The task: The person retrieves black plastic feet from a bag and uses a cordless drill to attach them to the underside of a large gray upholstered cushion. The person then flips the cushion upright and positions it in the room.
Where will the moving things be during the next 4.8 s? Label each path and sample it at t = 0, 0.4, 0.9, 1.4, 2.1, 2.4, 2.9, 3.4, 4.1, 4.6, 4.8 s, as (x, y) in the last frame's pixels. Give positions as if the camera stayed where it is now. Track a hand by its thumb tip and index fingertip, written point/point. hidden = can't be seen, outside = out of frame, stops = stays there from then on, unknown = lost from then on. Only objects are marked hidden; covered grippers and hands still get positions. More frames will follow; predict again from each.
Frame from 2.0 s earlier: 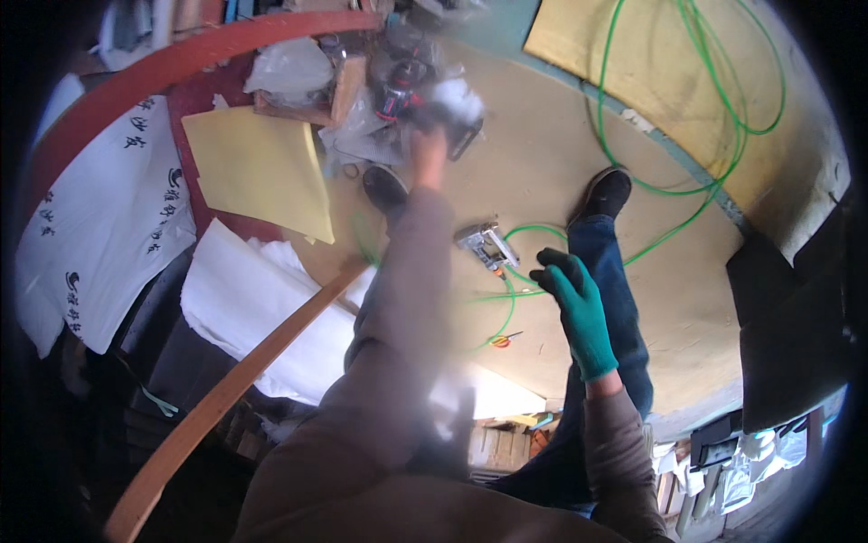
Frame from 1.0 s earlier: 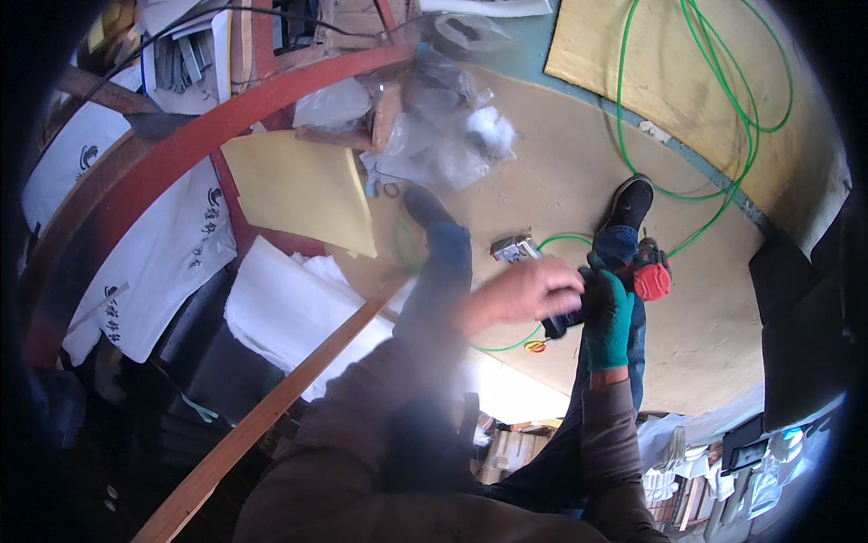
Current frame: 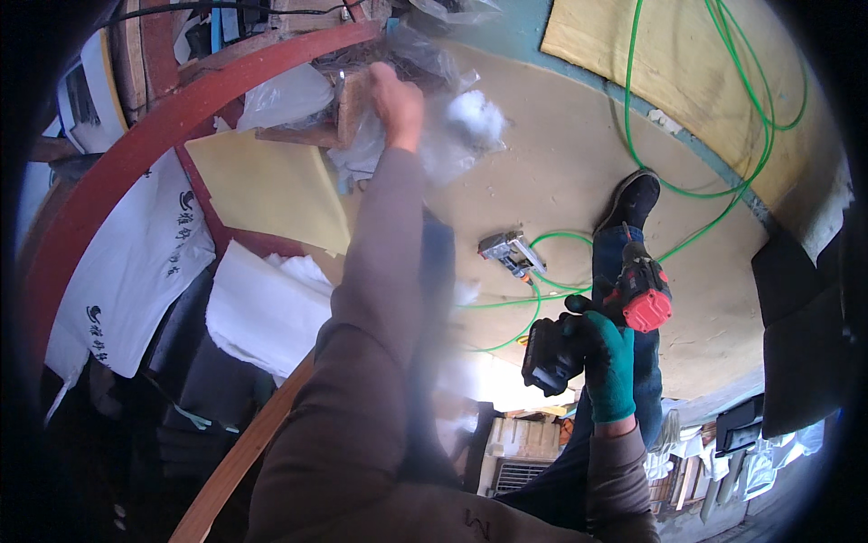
red and black cordless drill: (617, 312) (622, 313) (619, 303) (609, 296) (646, 353) (648, 402) (576, 417) (622, 431) (777, 320) (786, 324) (789, 323)
clear plastic bag of screws: (418, 60) (421, 51) (415, 50) (400, 64) (665, 299) hidden hidden (839, 295) hidden hidden (840, 319)
left hand: (410, 83)/(393, 77) (431, 65)/(419, 78) (423, 69)/(412, 79) (392, 80)/(391, 84) (542, 300)/(527, 270) unknown
right hand: (593, 315)/(584, 299) (595, 316)/(584, 300) (592, 313)/(581, 294) (585, 309)/(583, 282) (652, 441)/(676, 410) (654, 457)/(665, 440) (591, 446)/(588, 443) (642, 460)/(633, 454) (785, 383)/(798, 378) (794, 387)/(802, 383) (790, 386)/(802, 385)

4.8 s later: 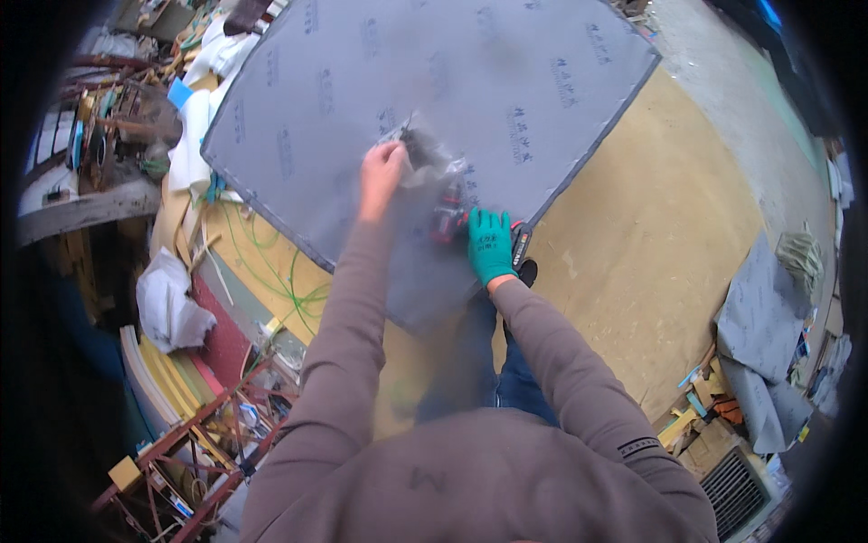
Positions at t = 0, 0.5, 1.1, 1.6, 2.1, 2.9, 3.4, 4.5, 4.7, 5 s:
red and black cordless drill: (467, 225) (438, 225) hidden hidden hidden hidden hidden hidden hidden hidden
clear plastic bag of screws: (422, 151) (391, 156) hidden hidden hidden hidden hidden hidden hidden hidden
gray printed fabric sheet: (755, 310) (755, 310) (755, 310) (755, 310) (755, 310) (766, 314) (744, 304) (747, 400) (757, 403) (750, 396)
left hand: (397, 149)/(396, 145) (385, 320)/(381, 320) (591, 218)/(586, 213) (705, 153)/(698, 148) (766, 171)/(762, 171) (793, 198)/(789, 192) (790, 183)/(787, 180) (781, 339)/(774, 342) (764, 393)/(758, 384) (761, 392)/(755, 390)
right hand: (470, 242)/(476, 206) (637, 347)/(635, 346) (707, 338)/(701, 335) (704, 345)/(695, 345) (735, 327)/(731, 325) (785, 330)/(781, 336) (740, 345)/(736, 346) (739, 455)/(739, 458) (753, 443)/(751, 448) (747, 426)/(740, 432)

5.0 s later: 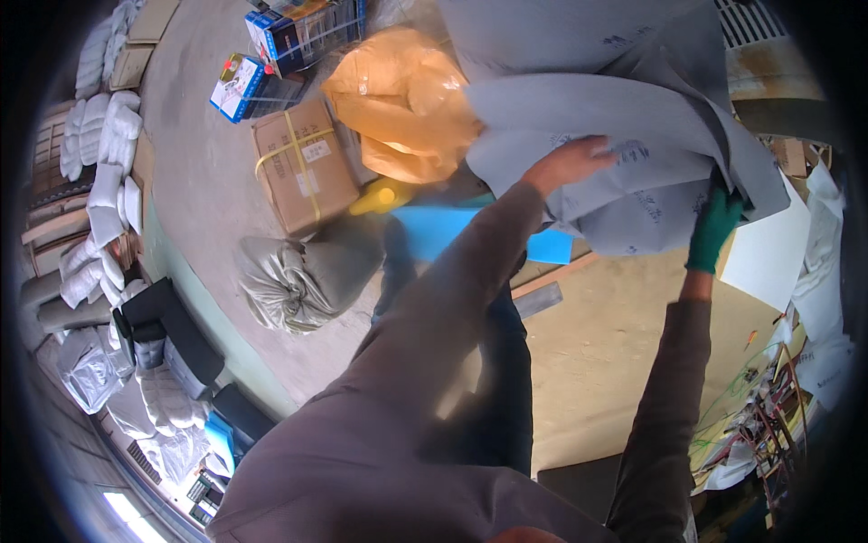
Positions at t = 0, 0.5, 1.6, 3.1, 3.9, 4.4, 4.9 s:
gray printed fabric sheet: (624, 156) (588, 166) (554, 139) stops
orange plastic sack: (403, 105) (414, 122) (405, 136) (387, 124) stops
black plastic foot: hidden hidden hidden (397, 156) (463, 248) (459, 258) (468, 267)
black plastic foot: hidden hidden hidden (391, 140) (433, 232) (430, 243) (436, 249)
black plastic foot: hidden hidden hidden (388, 120) (424, 209) (420, 218) (426, 218)
left hand: (610, 164)/(605, 157) (411, 122)/(406, 109) (430, 144)/(432, 122) (383, 150)/(387, 135) (395, 148)/(398, 142) (388, 152)/(391, 140) (367, 147)/(371, 124)
right hand: (717, 178)/(725, 169) (667, 146)/(692, 131) (467, 149)/(486, 125) (425, 162)/(419, 146) (477, 231)/(465, 220) (473, 242)/(461, 232) (479, 258)/(472, 231)

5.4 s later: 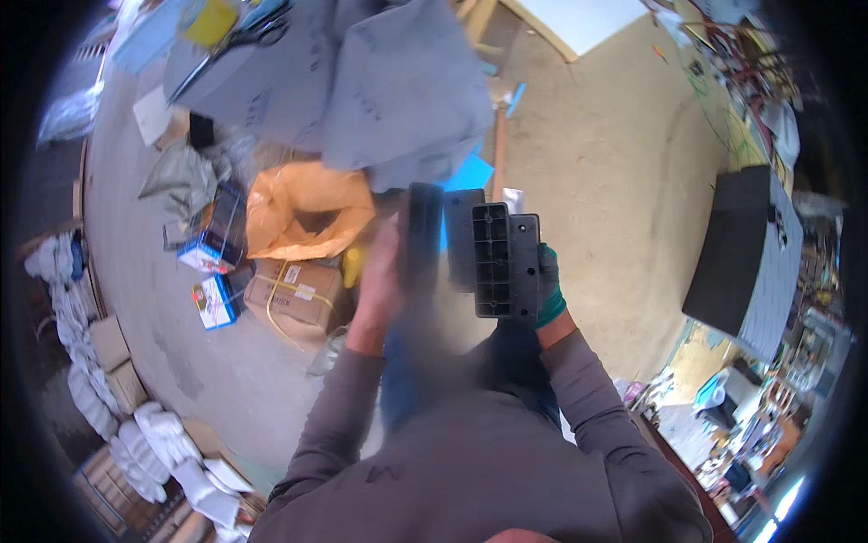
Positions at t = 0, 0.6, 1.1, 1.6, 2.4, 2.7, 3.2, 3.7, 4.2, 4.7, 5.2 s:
black plastic foot: (523, 267) (733, 341) (762, 313) (772, 295) (750, 324) (739, 336) stops
black plastic foot: (491, 259) (763, 342) (776, 307) (770, 304) (739, 337) (723, 343) (721, 343) (759, 317) (762, 323) (789, 331) (789, 331)
black plastic foot: (461, 233) (729, 301) (758, 277) (775, 254) (777, 203) (771, 183) stops
black plastic foot: (422, 244) (736, 291) (766, 268) (782, 247) (779, 194) (774, 175) (776, 171) (793, 216) (796, 233) stops
left hand: (388, 229)/(410, 214) (708, 290)/(703, 264) (743, 277)/(742, 258) (766, 253)/(763, 232) (768, 190)/(764, 179) (763, 174)/(761, 162) (768, 170)/(762, 156) (787, 211)/(782, 206) (785, 218)/(782, 212) (776, 212)/(775, 210) (760, 210)/(758, 207)
right hand: (493, 271)/(492, 239) (703, 314)/(703, 281) (729, 305)/(739, 296) (746, 311)/(743, 302) (715, 349)/(715, 347) (700, 356)/(698, 352) (703, 362)/(695, 359) (739, 335)/(732, 332) (742, 338)/(740, 335) (770, 304)/(766, 299) (766, 210)/(757, 217)

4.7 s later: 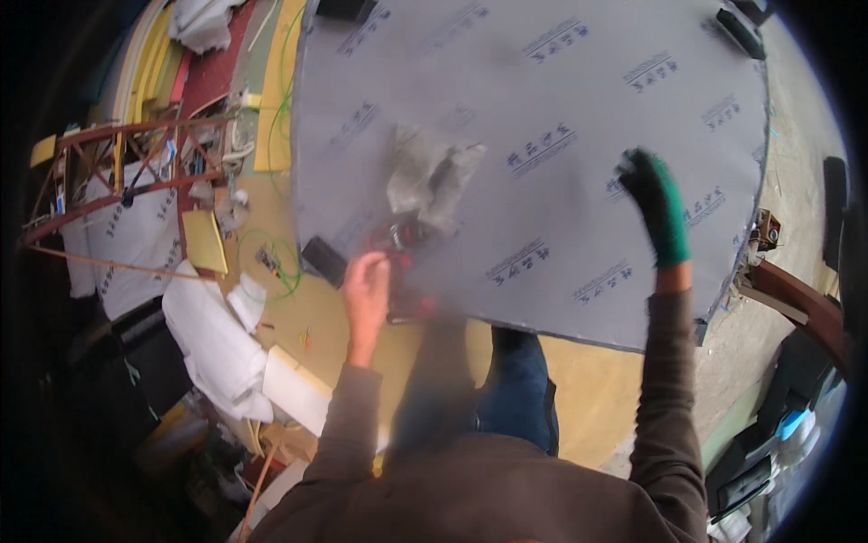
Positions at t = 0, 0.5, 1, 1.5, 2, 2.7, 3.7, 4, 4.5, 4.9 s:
red and black cordless drill: (404, 265) (406, 262) (493, 372) (492, 408) (487, 406) (485, 419) (357, 359) (361, 360) (360, 367) (350, 353)
clear plastic bag of screws: (431, 176) (431, 176) (431, 176) (448, 167) (444, 175) (422, 210) stops
left hand: (383, 266)/(380, 260) (414, 274)/(410, 267) (447, 258)/(458, 244) (442, 162)/(445, 148) (439, 156)/(436, 149) (302, 225)/(308, 227) (298, 250)/(302, 242) (330, 256)/(334, 229) (329, 264)/(327, 244) (329, 262)/(331, 243)
right hand: (655, 166)/(636, 151) (405, 285)/(432, 266) (503, 366)/(511, 340) (479, 406)/(500, 377) (469, 405)/(492, 376) (465, 417)/(487, 383) (356, 354)/(369, 337) (357, 354)/(371, 342) (353, 363)/(365, 351) (347, 350)/(355, 338)

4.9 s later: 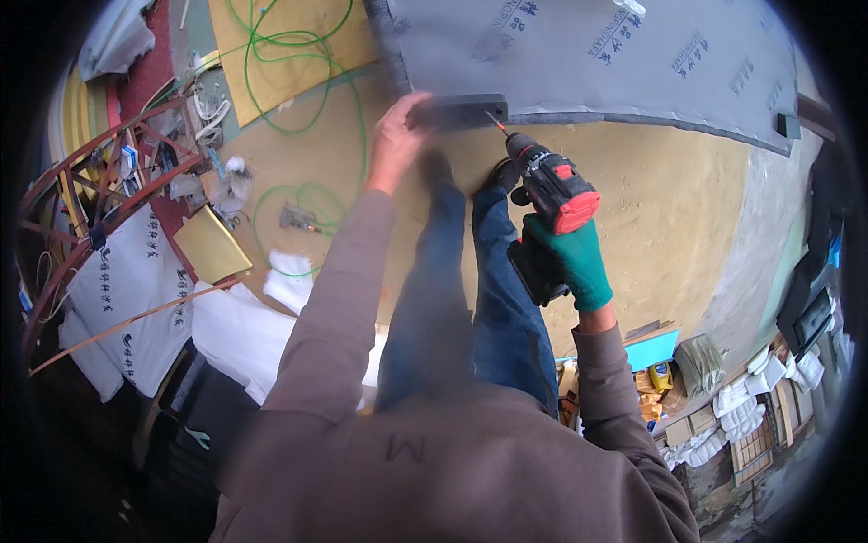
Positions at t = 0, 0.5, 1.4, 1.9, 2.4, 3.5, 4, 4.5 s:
red and black cordless drill: (552, 217) (558, 213) (541, 208) (528, 208) (517, 209) (510, 213) (514, 209) (547, 202)
black plastic foot: (458, 113) (466, 110) (460, 111) (459, 110) (488, 106) (488, 106) (482, 106) (476, 107)
left hand: (431, 128)/(427, 98) (438, 125)/(429, 96) (418, 132)/(416, 131) (421, 102)/(422, 114) (459, 93)/(455, 87) (491, 110)/(481, 107) (459, 124)/(470, 92) (457, 118)/(472, 98)
right hand: (534, 222)/(536, 201) (530, 212)/(535, 200) (518, 218)/(525, 194) (510, 222)/(512, 200) (502, 218)/(509, 195) (501, 214)/(510, 182) (499, 217)/(511, 176) (525, 224)/(531, 208)

